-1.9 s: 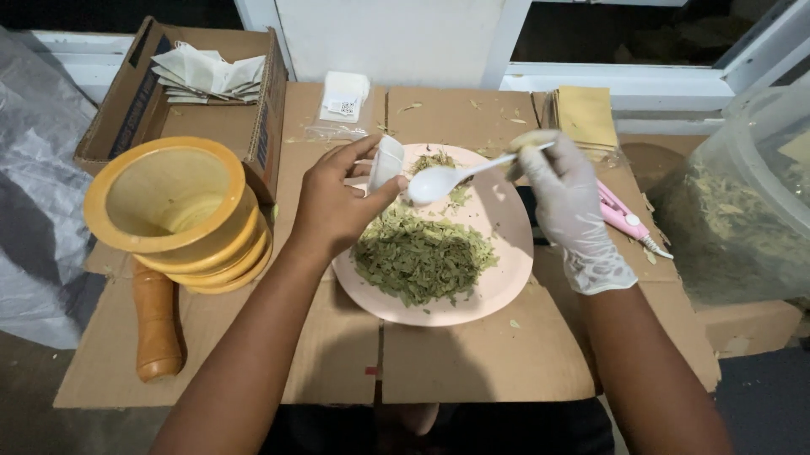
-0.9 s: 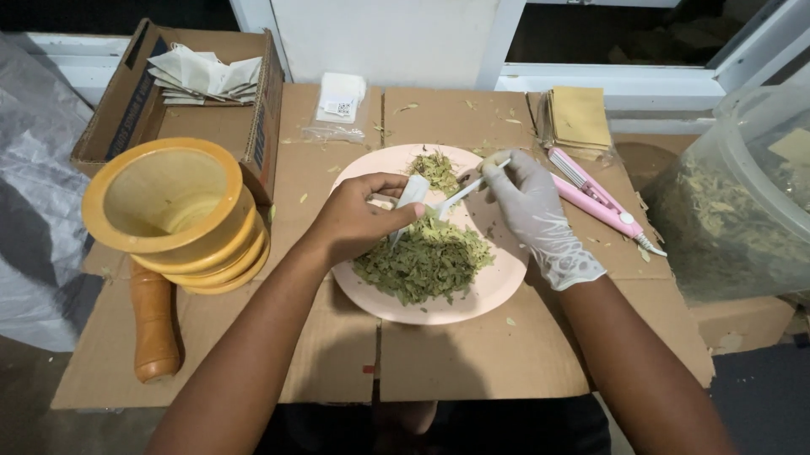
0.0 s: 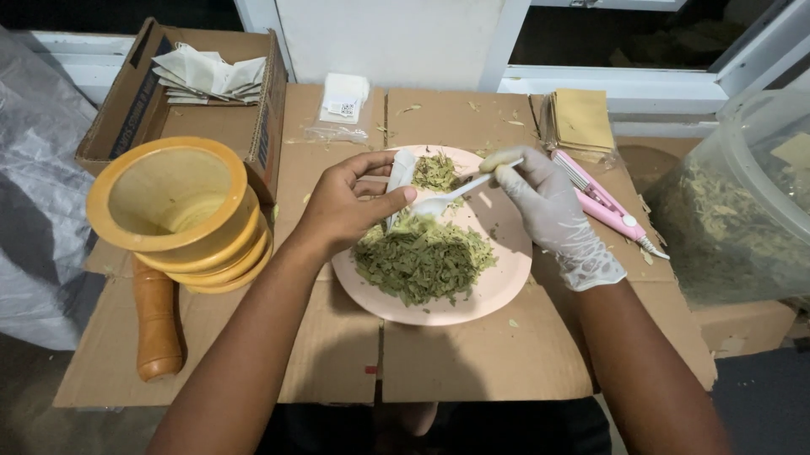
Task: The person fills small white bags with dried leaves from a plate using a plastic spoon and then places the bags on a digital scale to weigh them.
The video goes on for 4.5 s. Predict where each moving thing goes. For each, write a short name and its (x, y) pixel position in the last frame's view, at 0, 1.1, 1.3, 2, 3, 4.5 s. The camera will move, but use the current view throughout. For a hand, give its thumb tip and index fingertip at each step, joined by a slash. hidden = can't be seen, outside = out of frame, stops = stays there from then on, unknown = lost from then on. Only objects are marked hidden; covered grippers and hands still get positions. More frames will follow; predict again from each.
white plastic spoon: (458, 192) (461, 192) (463, 190) (475, 183) (488, 165) (466, 175)
small white tea bag: (400, 182) (400, 190) (398, 185) (397, 185) (397, 191) (401, 204)
left hand: (409, 196)/(392, 158) (405, 192)/(391, 166) (403, 190)/(390, 162) (403, 198)/(386, 155) (411, 211)/(402, 165) (380, 187)/(376, 119)
right hand: (485, 168)/(478, 162) (499, 159)/(491, 161) (502, 156)/(496, 160) (522, 149)/(516, 151) (546, 138)/(538, 138) (511, 156)/(503, 154)

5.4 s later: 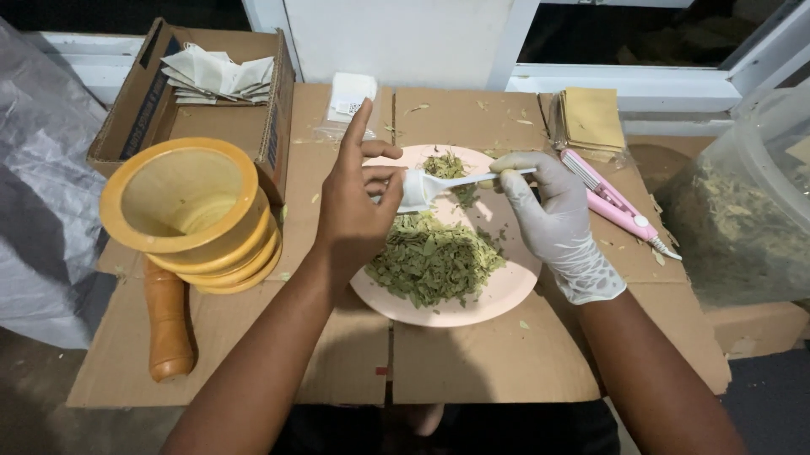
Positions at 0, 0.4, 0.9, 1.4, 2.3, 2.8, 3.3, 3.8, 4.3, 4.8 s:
white plastic spoon: (463, 181) (472, 174) (469, 176) (478, 175) (472, 157) (488, 148) (478, 164) (473, 175) (465, 180) (500, 154)
small white tea bag: (413, 191) (408, 194) (418, 188) (410, 189) (405, 178) (407, 175) (401, 184) (409, 186) (417, 188) (401, 176)
left hand: (392, 179)/(362, 103) (385, 181)/(392, 126) (429, 221)/(423, 145) (414, 210)/(411, 141) (422, 195)/(397, 146) (425, 186)/(403, 145) (416, 194)/(404, 146) (423, 209)/(409, 148) (424, 209)/(418, 153) (408, 195)/(397, 149)
right hand: (502, 169)/(495, 162) (509, 162)/(502, 153) (506, 166)/(500, 157) (514, 172)/(499, 163) (521, 177)/(510, 167) (545, 160)/(533, 148) (540, 159)/(526, 152) (516, 172)/(500, 163) (504, 176)/(491, 167) (570, 141)/(556, 138)

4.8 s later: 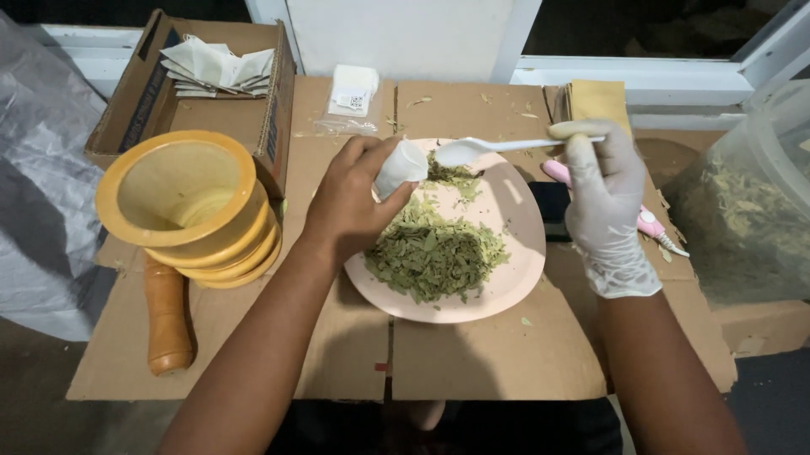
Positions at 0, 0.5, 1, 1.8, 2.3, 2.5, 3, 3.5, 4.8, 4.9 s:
white plastic spoon: (502, 147) (470, 192) (461, 178) (475, 169) (436, 177) (440, 183) (515, 184) (496, 191) (469, 191) (466, 193)
small white tea bag: (401, 169) (395, 160) (392, 159) (392, 160) (379, 149) (381, 151) (392, 163) (403, 185) (411, 192) (413, 191)
left hand: (409, 189)/(398, 142) (411, 175)/(387, 137) (407, 172)/(387, 140) (405, 173)/(386, 140) (398, 160)/(372, 127) (401, 164)/(373, 130) (408, 178)/(388, 142) (420, 191)/(404, 167) (424, 195)/(416, 177) (427, 194)/(419, 177)
right hand: (575, 133)/(560, 130) (513, 160)/(499, 158) (504, 161)/(491, 157) (521, 153)/(508, 148) (477, 172)/(461, 166) (483, 171)/(468, 165) (563, 136)/(549, 138) (536, 145)/(524, 141) (502, 159)/(492, 153) (494, 158)/(484, 154)

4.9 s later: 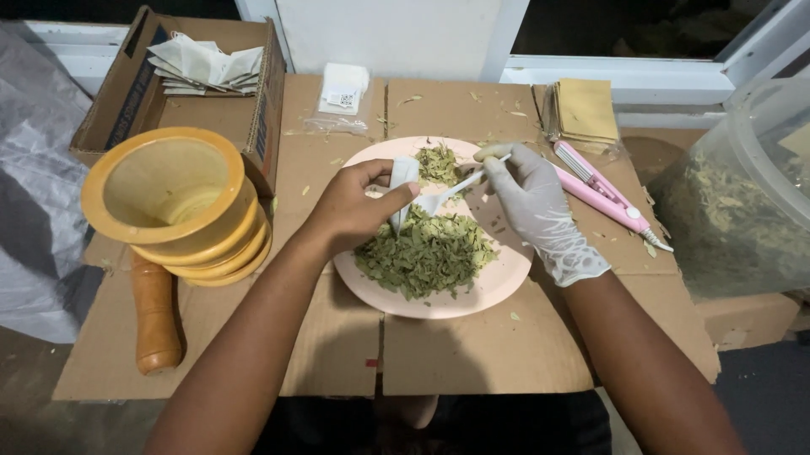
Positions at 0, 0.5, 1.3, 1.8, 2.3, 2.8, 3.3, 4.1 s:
white plastic spoon: (454, 190) (467, 179) (493, 181) (494, 188) (465, 188) (473, 179) (497, 159) (469, 168)
left hand: (415, 191)/(408, 175) (402, 173)/(393, 157) (400, 188)/(395, 170) (413, 206)/(410, 186) (414, 203)/(409, 184) (407, 187)/(402, 163) (405, 203)/(396, 154) (416, 204)/(409, 152)
right hand: (481, 155)/(472, 151) (505, 148)/(495, 141) (528, 137)/(515, 130) (532, 139)/(514, 136) (498, 150)/(488, 147) (514, 142)/(503, 138) (558, 128)/(548, 120) (517, 144)/(509, 128)

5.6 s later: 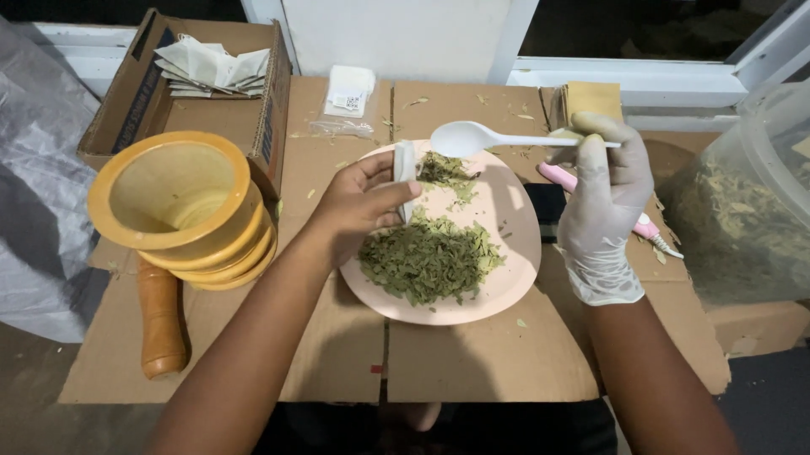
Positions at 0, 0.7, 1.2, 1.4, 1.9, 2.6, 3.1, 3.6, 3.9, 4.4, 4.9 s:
white plastic spoon: (509, 139) (504, 155) (479, 168) (470, 173) (512, 160) (502, 187) (464, 193) (475, 183) (482, 176) (504, 161) (498, 165)
small white tea bag: (405, 177) (409, 184) (417, 184) (419, 186) (399, 175) (409, 194) (415, 196) (408, 182) (405, 176) (400, 185) (408, 192)
left hand: (420, 187)/(406, 160) (411, 202)/(400, 131) (414, 208)/(411, 135) (417, 209)/(415, 141) (407, 194)/(395, 137) (413, 210)/(401, 167) (422, 201)/(412, 174) (412, 189)/(398, 154) (411, 189)/(387, 138) (411, 208)/(402, 145) (417, 213)/(412, 147)
right hand: (594, 139)/(581, 120) (574, 136)/(563, 126) (531, 155)/(523, 140) (515, 156)/(508, 143) (581, 130)/(572, 110) (538, 147)/(530, 124) (505, 158)/(494, 146) (520, 149)/(511, 138) (534, 144)/(524, 133) (565, 135)/(557, 123) (560, 137)/(553, 121)

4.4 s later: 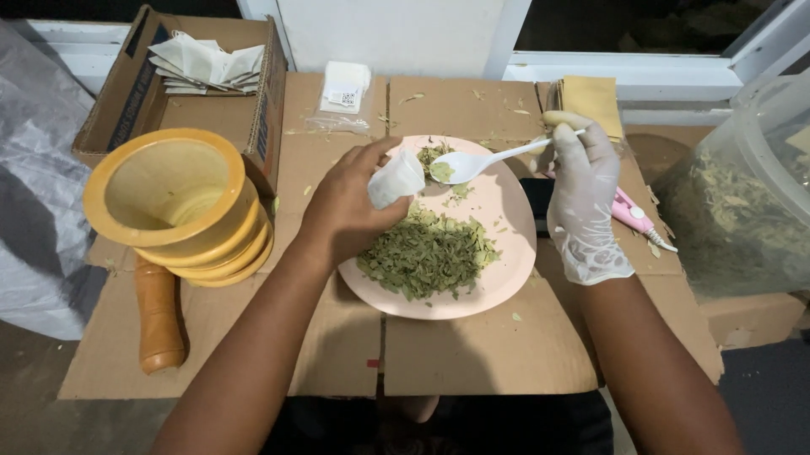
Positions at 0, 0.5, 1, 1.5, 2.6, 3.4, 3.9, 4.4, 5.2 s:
white plastic spoon: (500, 155) (493, 159) (464, 172) (472, 153) (424, 216) (431, 213) stops
small white tea bag: (396, 179) (404, 186) (420, 186) (414, 177) (421, 167) (437, 168) (447, 163) (447, 144) (543, 155)
left hand: (406, 202)/(397, 140) (413, 207)/(407, 141) (420, 210)/(421, 145) (390, 167)/(391, 128) (393, 172)/(384, 124) (429, 196)/(410, 148) (427, 195)/(419, 190) (434, 178)/(440, 152) (530, 184)/(527, 155)
right hand: (560, 128)/(552, 117) (555, 130)/(548, 115) (506, 156)/(498, 137) (532, 138)/(524, 122) (451, 214)/(454, 198) (434, 206)/(440, 171) (437, 196)/(449, 180) (453, 183)/(454, 160) (547, 219)/(549, 197)

